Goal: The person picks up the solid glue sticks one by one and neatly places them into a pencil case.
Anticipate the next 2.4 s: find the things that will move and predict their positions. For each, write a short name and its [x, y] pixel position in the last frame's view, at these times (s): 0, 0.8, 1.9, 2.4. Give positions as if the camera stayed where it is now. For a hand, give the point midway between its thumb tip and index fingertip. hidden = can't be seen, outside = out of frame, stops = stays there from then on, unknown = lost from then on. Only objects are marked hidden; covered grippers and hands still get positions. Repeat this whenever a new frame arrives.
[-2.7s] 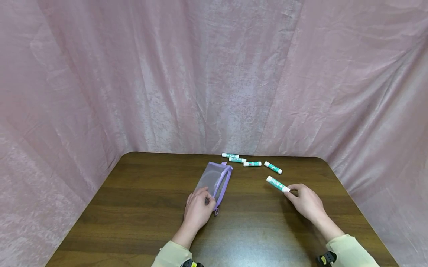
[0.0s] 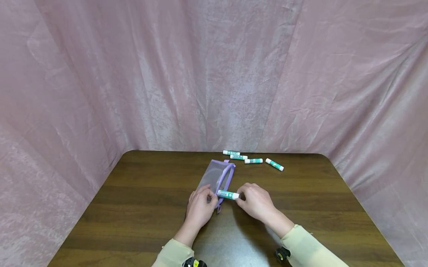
white and green glue stick: [228, 195] [220, 193] [215, 192] [214, 192]
right hand: [236, 198] [227, 197] [220, 196] [219, 196]

